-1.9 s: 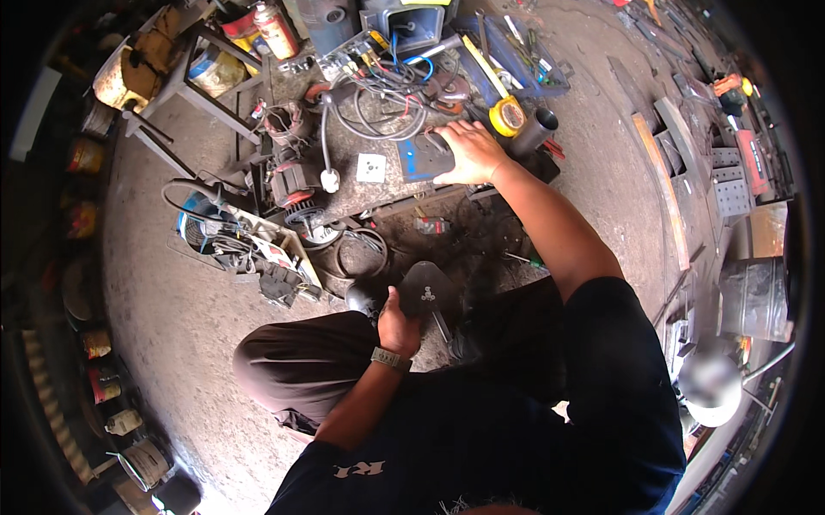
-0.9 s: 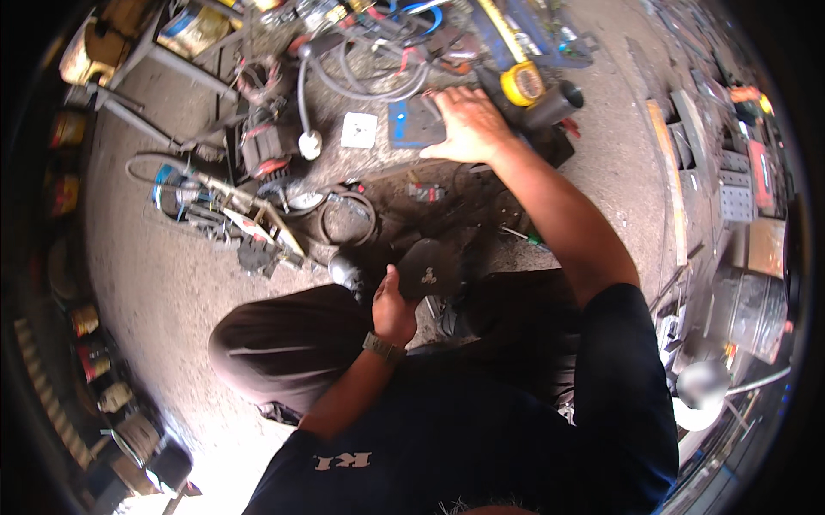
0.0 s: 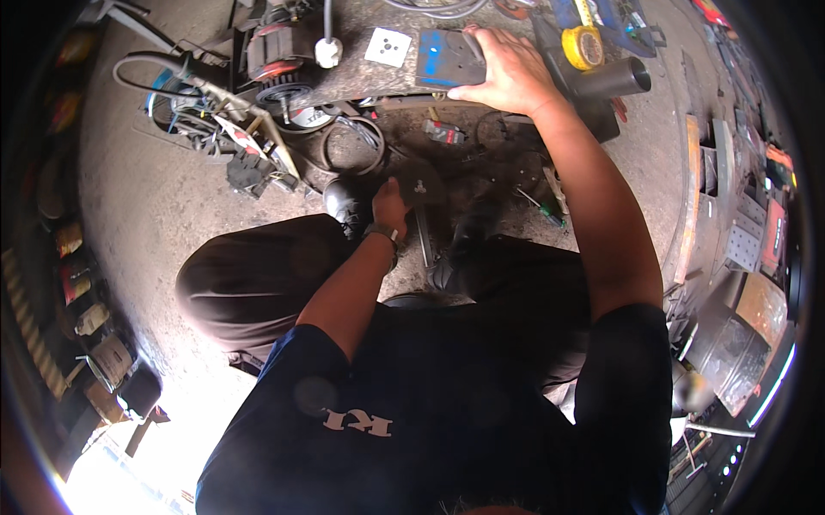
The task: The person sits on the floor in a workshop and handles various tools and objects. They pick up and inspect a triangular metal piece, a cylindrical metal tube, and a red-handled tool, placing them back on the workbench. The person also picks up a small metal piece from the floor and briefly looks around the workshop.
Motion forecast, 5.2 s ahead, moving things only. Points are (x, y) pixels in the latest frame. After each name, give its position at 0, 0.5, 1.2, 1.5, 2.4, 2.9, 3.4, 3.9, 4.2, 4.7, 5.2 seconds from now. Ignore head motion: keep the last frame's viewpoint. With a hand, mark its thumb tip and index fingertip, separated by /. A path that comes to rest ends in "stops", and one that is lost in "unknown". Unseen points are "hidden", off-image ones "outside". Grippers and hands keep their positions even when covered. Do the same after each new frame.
dark triangular metal plate: (418, 184) (436, 184) (436, 184) (436, 184) hidden hidden hidden hidden hidden hidden hidden
blue-grey rectangular plate with bolt: (450, 59) (450, 59) (479, 63) (484, 67) (299, 200) (284, 250) (290, 213) (283, 213) stops
white folded carton: hidden hidden hidden hidden (286, 296) (286, 296) (286, 296) (311, 313) (346, 373) (368, 390) hidden
left hand: (392, 178)/(401, 176) (394, 172)/(395, 177) (451, 93)/(439, 19) (449, 97)/(439, 34) (304, 225)/(268, 189) (283, 267)/(272, 239) (280, 229)/(269, 198) (299, 307)/(298, 298) (337, 363)/(341, 360) (306, 316)/(303, 311) (251, 263)/(253, 257)
right hand: (458, 87)/(472, 23) (457, 98)/(467, 34) (474, 303)/(476, 243) (476, 321)/(470, 262) (503, 303)/(504, 249) (524, 271)/(533, 231) (548, 255)/(556, 227) (539, 250)/(546, 222) (544, 250)/(551, 218) (544, 252)/(551, 220) (558, 258)/(565, 240)

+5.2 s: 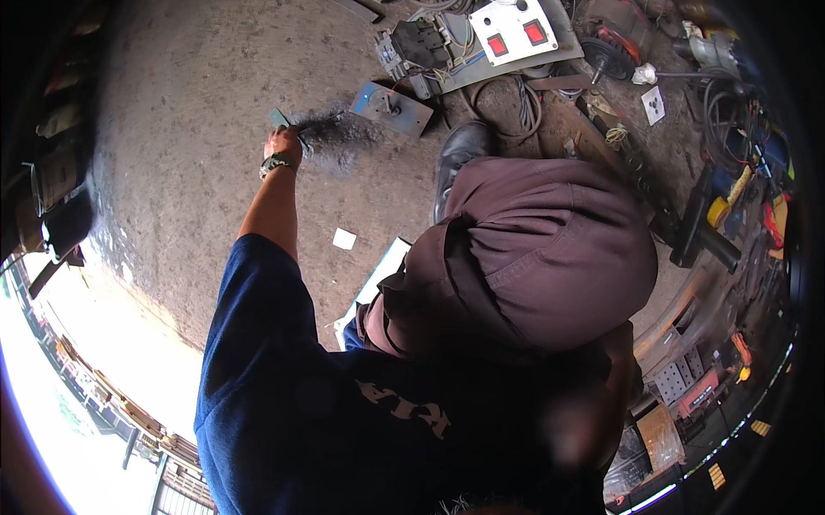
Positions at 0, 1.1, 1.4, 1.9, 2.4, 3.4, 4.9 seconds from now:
green metal strip: (285, 126) (295, 141) (686, 381) (641, 453) (564, 467) hidden hidden
left hand: (293, 136)/(296, 131) (293, 150)/(295, 150) (521, 203)/(524, 178) (684, 446)/(690, 434) (741, 208)/(729, 192) unknown
right hand: (601, 313)/(607, 302) (617, 288)/(626, 272) (644, 306)/(653, 262) (642, 439)/(639, 435) (570, 470)/(569, 450) (505, 358)/(503, 353) (608, 349)/(600, 348)

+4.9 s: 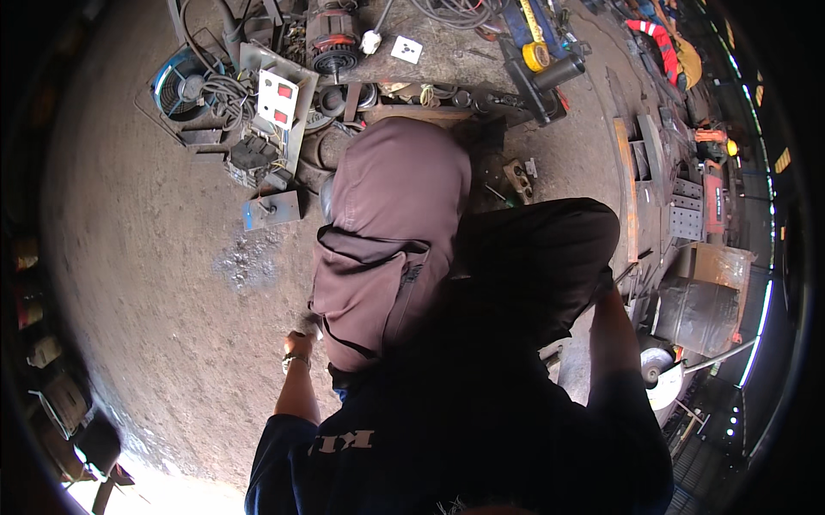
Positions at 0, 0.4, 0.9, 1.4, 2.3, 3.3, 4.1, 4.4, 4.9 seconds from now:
yellow tape measure: (536, 55) (536, 55) (536, 55) (532, 57) (550, 32) stops
dark metal tube: (558, 72) (558, 72) (558, 72) (558, 72) (558, 72) (647, 160) (627, 146) (623, 151) (618, 160)
black metal box with round fitting: (535, 90) (535, 90) (535, 90) (535, 90) (535, 90) (531, 92) (518, 111) (492, 126) (85, 236)
left hand: (313, 334)/(303, 336) (308, 320)/(303, 317) (139, 142)/(150, 133) (423, 96)/(422, 89) (464, 140)/(460, 139) (530, 115)/(521, 120) (519, 131)/(508, 127) (488, 151)/(476, 138) (53, 310)/(51, 255)
right hand: (593, 248)/(588, 255) (577, 135)/(589, 124) (559, 82)/(559, 76) (534, 59)/(526, 57) (550, 78)/(552, 68) (654, 158)/(647, 151) (619, 144)/(617, 133) (612, 143)/(613, 130) (622, 141)/(619, 139)

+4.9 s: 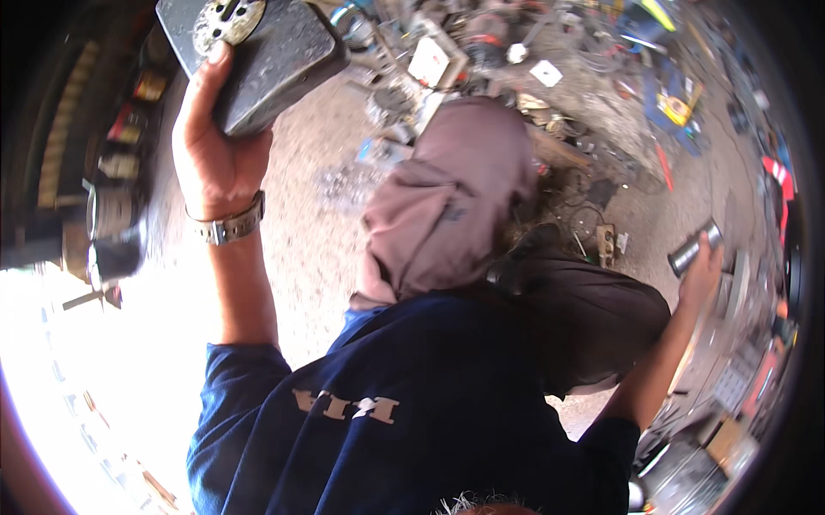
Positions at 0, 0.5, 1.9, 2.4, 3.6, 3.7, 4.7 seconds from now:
dark metal tube: (693, 248) (689, 254) (677, 243) (680, 210) (683, 214) (678, 202) (321, 203)
black metal box with round fitting: (255, 51) (333, 210) (369, 193) stops
left hand: (208, 69)/(228, 45) (332, 211)/(340, 208) (389, 236)/(387, 239) (543, 100)/(549, 94) (644, 214)/(665, 190) (648, 223)/(664, 190) (334, 205)/(322, 196)
right hand: (704, 234)/(703, 234) (696, 234)/(696, 236) (682, 228)/(689, 228) (674, 204)/(691, 193) (673, 215)/(691, 200) (668, 207)/(687, 190) (654, 227)/(659, 214)

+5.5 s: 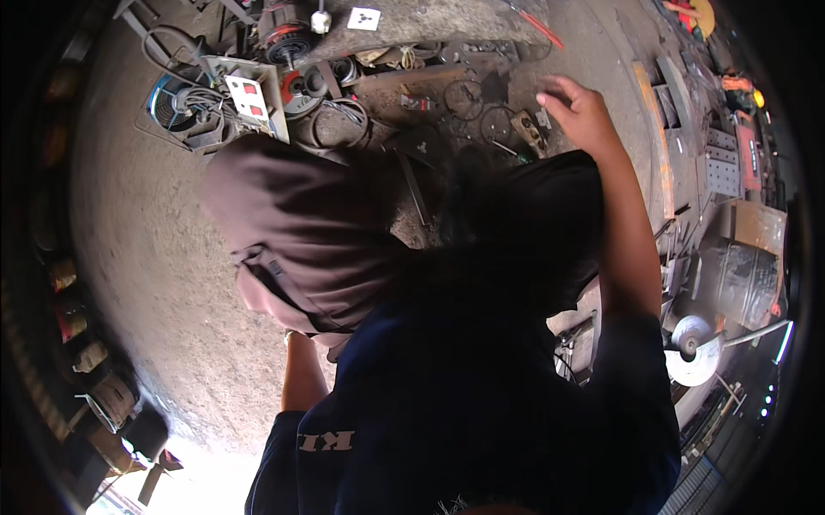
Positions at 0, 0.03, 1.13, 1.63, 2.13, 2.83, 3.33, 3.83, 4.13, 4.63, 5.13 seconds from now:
left hand: (264, 266)/(261, 275) (257, 260)/(256, 274) (416, 159)/(414, 132) (357, 0)/(353, 14) outside outside unknown
right hand: (542, 94)/(543, 76) (542, 88)/(542, 72) (428, 135)/(430, 125) outside outside outside outside outside outside outside outside

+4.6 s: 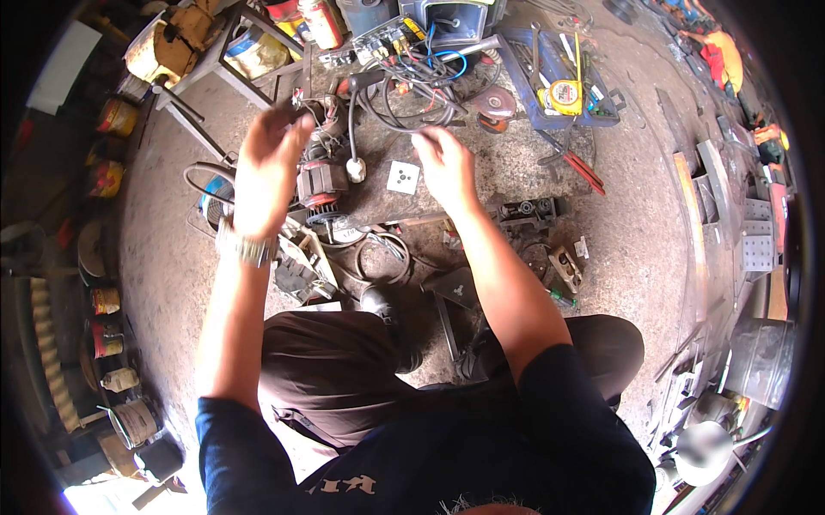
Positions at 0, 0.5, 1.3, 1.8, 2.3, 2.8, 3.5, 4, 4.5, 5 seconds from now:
white square socket plate: (404, 178) (404, 178) (404, 181) (374, 127) stops
grey cable with white plug: (352, 130) (352, 130) (352, 130) (352, 130) (345, 110) (340, 98) (345, 93) stops
left hand: (307, 122)/(294, 108) (350, 235)/(335, 205) (403, 304)/(403, 263) (417, 312)/(417, 271) (402, 280)/(395, 243) (399, 259)/(382, 226) (395, 272)/(389, 235) (414, 299)/(413, 265) (385, 298)/(378, 271) (395, 300)/(385, 271)
right hand: (419, 138)/(419, 136) (416, 138)/(415, 131) (411, 186)/(422, 151) (385, 143)/(397, 126) (345, 136)/(348, 133) (346, 118)/(352, 119) (364, 161)/(368, 155) (455, 190)/(454, 171) (629, 234)/(631, 227) (565, 163)/(561, 147)

